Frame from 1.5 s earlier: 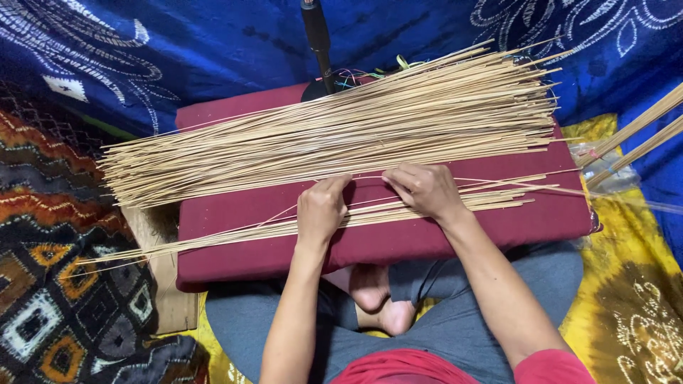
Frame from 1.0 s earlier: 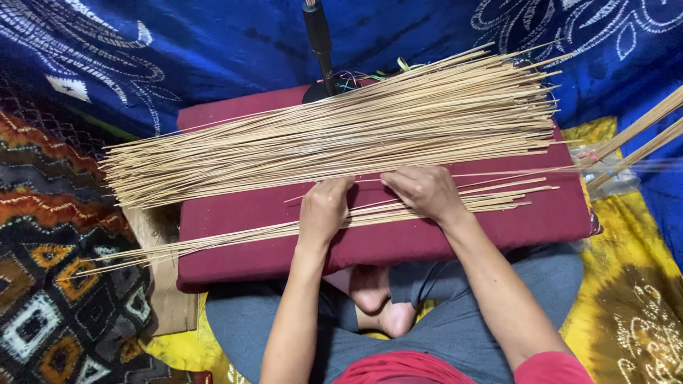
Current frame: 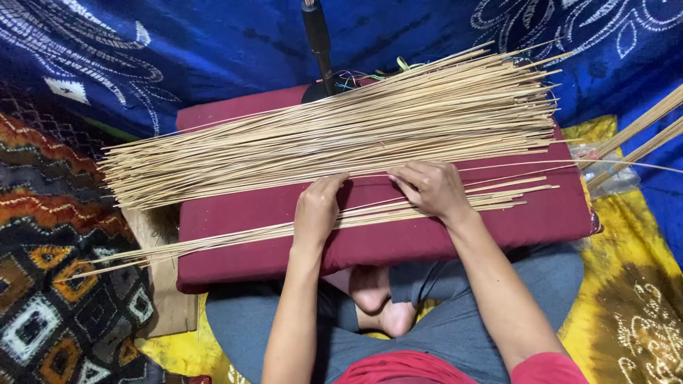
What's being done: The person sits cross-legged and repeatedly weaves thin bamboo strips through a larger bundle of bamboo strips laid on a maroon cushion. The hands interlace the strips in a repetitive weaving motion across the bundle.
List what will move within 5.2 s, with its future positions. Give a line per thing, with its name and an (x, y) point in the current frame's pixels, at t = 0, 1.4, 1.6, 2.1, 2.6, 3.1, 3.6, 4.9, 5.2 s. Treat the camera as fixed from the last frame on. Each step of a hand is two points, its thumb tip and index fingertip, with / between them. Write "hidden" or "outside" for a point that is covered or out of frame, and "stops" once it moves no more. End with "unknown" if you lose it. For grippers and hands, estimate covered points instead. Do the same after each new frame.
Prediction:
thin bamboo strip: (523, 163) (509, 176) (503, 165) (489, 174) (482, 181) (471, 176) (449, 172) (387, 172) (330, 191)
left hand: (332, 188)/(348, 177) (340, 188)/(354, 185) (346, 188)/(356, 184) (351, 188)/(355, 188) (348, 190)/(362, 186) (337, 186)/(346, 180) (345, 184)/(351, 185) (344, 182)/(347, 184) (352, 189)/(360, 189)

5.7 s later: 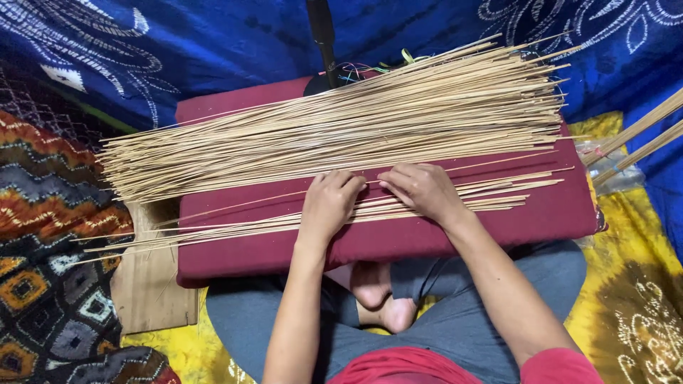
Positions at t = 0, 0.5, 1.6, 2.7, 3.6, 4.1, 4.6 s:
thin bamboo strip: (320, 190) (314, 185) (315, 179) (339, 188) (347, 223) hidden hidden
small bundle of bamboo strips: (355, 212) (355, 212) (355, 212) (355, 212) (361, 222) (359, 223) (358, 228)
left hand: (360, 185)/(364, 184) (356, 183)/(356, 176) (339, 176)/(341, 175) (362, 184)/(364, 178) (362, 233)/(358, 217) (364, 227)/(362, 217) (391, 229)/(384, 211)
right hand: (384, 183)/(383, 180) (389, 178)/(391, 179) (398, 171)/(399, 172) (454, 181)/(433, 166) (466, 209)/(470, 198) (567, 174)/(563, 157) (528, 187)/(538, 162)

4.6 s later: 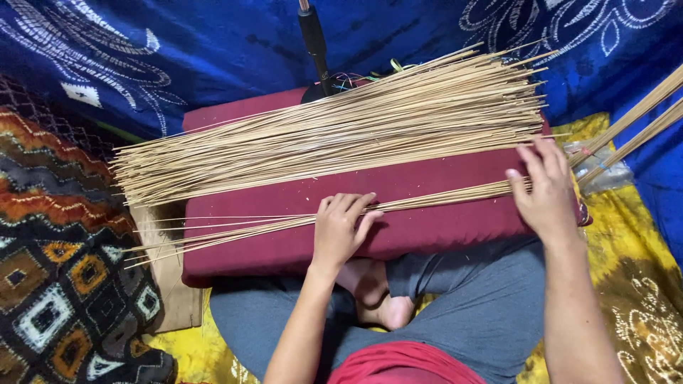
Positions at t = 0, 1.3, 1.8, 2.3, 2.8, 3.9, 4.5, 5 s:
thin bamboo strip: hidden (294, 178) (264, 183) (273, 181) (280, 186) (324, 175) (386, 166) (427, 157)
left hand: (381, 212)/(374, 196) (354, 169)/(358, 168) (350, 168)/(352, 167) (338, 165)/(340, 163) (341, 167)/(345, 166) (342, 172)/(348, 172) stops
right hand: (511, 171)/(519, 146) (384, 162)/(383, 163) (386, 159)/(380, 157) (405, 147)/(402, 150) (386, 163)/(389, 164) (380, 168)/(380, 168) (379, 169)/(378, 169) (380, 166)/(382, 163)

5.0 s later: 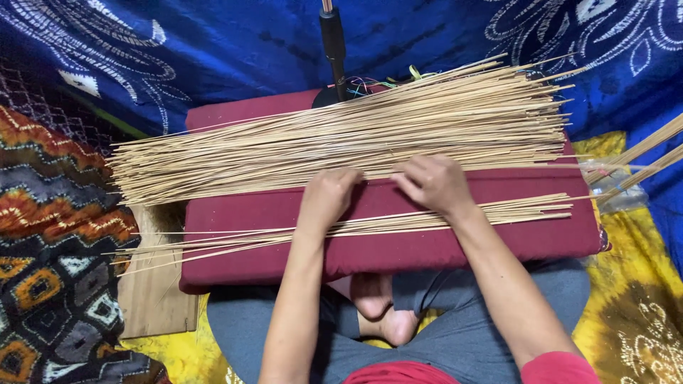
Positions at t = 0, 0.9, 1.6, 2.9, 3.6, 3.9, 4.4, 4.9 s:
thin bamboo strip: (443, 171) (497, 186) (519, 189) (529, 182) (526, 179) (518, 164) (500, 165) (483, 169)
left hand: (352, 180)/(361, 180) (357, 176)/(372, 174) (335, 179)/(353, 169) (336, 179)/(347, 179) (327, 182)/(341, 175) (348, 186)/(356, 183) (337, 183)/(349, 179) (345, 187)/(352, 185)
right hand: (394, 177)/(396, 174) (394, 178)/(390, 176) (410, 170)/(406, 169) (390, 176)/(396, 180) (398, 175)/(398, 176) (396, 181)/(393, 183) (402, 175)/(402, 176) (403, 179)/(403, 178)

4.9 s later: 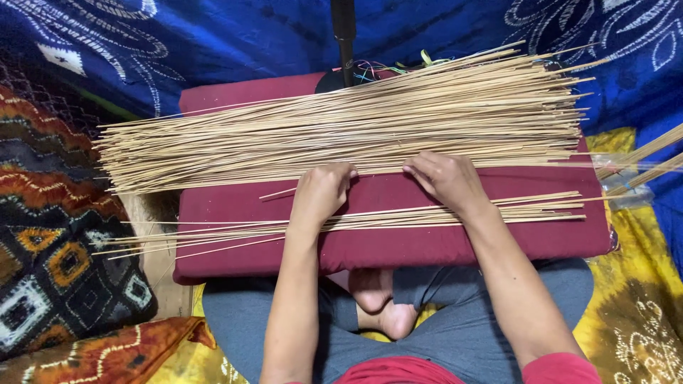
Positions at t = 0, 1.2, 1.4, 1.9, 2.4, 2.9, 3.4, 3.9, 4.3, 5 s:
thin bamboo strip: (491, 162) (474, 176) (453, 173) (441, 170) (399, 152) (350, 159) (316, 178) (299, 183) (273, 178) (250, 191)
left hand: (347, 177)/(354, 174) (360, 176)/(365, 173) (368, 180)/(376, 180) (347, 170)/(354, 167) (331, 160)/(334, 158) (342, 168)/(352, 167) (353, 176)/(357, 173) (368, 176)/(370, 175) (359, 170)/(359, 167) (374, 181)/(375, 176)
right hand: (408, 170)/(408, 169) (401, 171)/(401, 170) (393, 178)/(391, 177) (407, 167)/(404, 165) (422, 155)/(422, 154) (409, 166)/(408, 163) (404, 169)/(404, 167) (397, 175)/(394, 173) (408, 169)/(407, 167) (398, 175)/(395, 175)

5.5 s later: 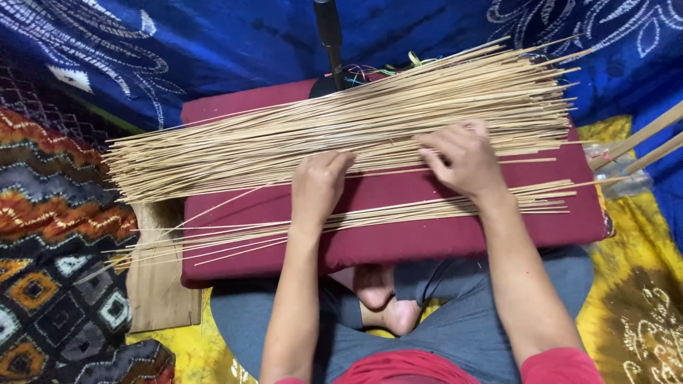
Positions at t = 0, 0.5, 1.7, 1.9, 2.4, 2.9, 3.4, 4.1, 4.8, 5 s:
thin bamboo strip: (288, 179) (407, 202) (396, 212) hidden hidden hidden hidden hidden hidden hidden
thin bamboo strip: (347, 175) (347, 175) (347, 175) (260, 197) (285, 218) (298, 200) (319, 188) (347, 187) (375, 191) (391, 188)
left hand: (348, 163)/(355, 160) (298, 222)/(312, 208) (385, 210)/(384, 185) (362, 192)/(371, 187) (363, 197)/(366, 197) (353, 191)/(364, 185) (337, 189)/(350, 183) (338, 191)/(348, 187) (353, 194)/(356, 193) (353, 193)/(359, 193)
right hand: (420, 152)/(416, 144) (509, 198)/(495, 191) (421, 194)/(415, 188) (416, 190)/(413, 185) (413, 191)/(409, 189) (407, 187)/(401, 181) (423, 171)/(423, 168) (414, 178)/(412, 176) (401, 190)/(398, 189) (403, 190)/(397, 188)

